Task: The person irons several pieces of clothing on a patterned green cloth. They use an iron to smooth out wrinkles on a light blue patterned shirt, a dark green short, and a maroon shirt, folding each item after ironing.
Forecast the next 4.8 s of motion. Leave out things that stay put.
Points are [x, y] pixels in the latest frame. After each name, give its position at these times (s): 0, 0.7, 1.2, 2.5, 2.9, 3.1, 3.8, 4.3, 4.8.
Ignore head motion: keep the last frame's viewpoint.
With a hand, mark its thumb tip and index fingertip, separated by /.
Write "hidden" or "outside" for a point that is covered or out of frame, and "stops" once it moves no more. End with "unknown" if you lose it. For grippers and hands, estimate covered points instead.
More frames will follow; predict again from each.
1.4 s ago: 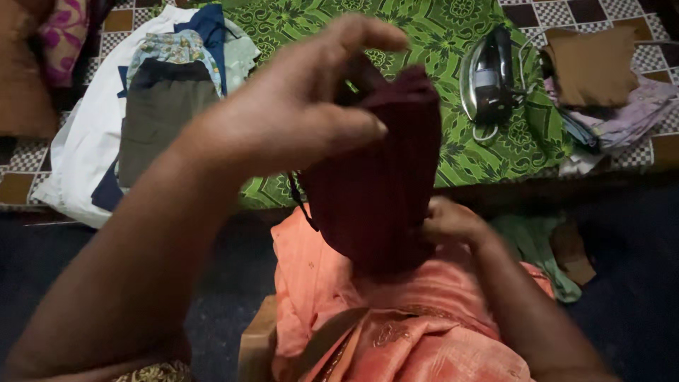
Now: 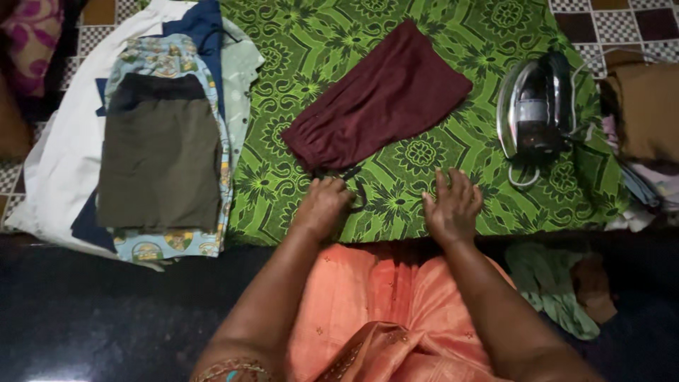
black and chrome iron: [536, 109] [536, 109] [536, 109] [515, 108] [526, 130] [493, 140] [321, 115] [361, 90] [444, 63]
left hand: [344, 206]/[352, 194] [308, 136]/[304, 125] [325, 127]/[316, 123] [304, 154]/[299, 138] [306, 155]/[299, 135] [304, 152]/[293, 132] [307, 155]/[289, 132] [306, 155]/[294, 131] [306, 157]/[295, 132]
right hand: [425, 193]/[440, 171] [423, 197]/[437, 173] [422, 198]/[436, 174] [519, 123]/[554, 82] [534, 123]/[569, 75] [500, 132]/[528, 82] [336, 116]/[312, 84] [379, 88]/[363, 54] [455, 51]/[461, 8]

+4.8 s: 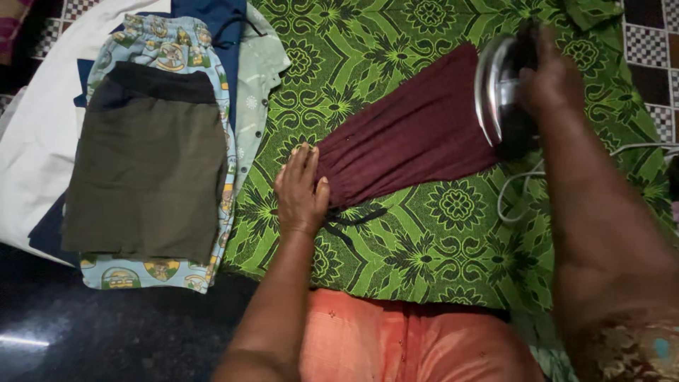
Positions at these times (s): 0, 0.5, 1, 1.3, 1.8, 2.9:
black and chrome iron: [508, 93] [381, 151] [450, 97] [478, 92] [381, 141] [555, 124]
right hand: [523, 76]/[546, 24] [410, 153]/[384, 111] [465, 89]/[462, 41] [494, 79]/[502, 28] [411, 144]/[395, 96] [576, 115]/[603, 63]

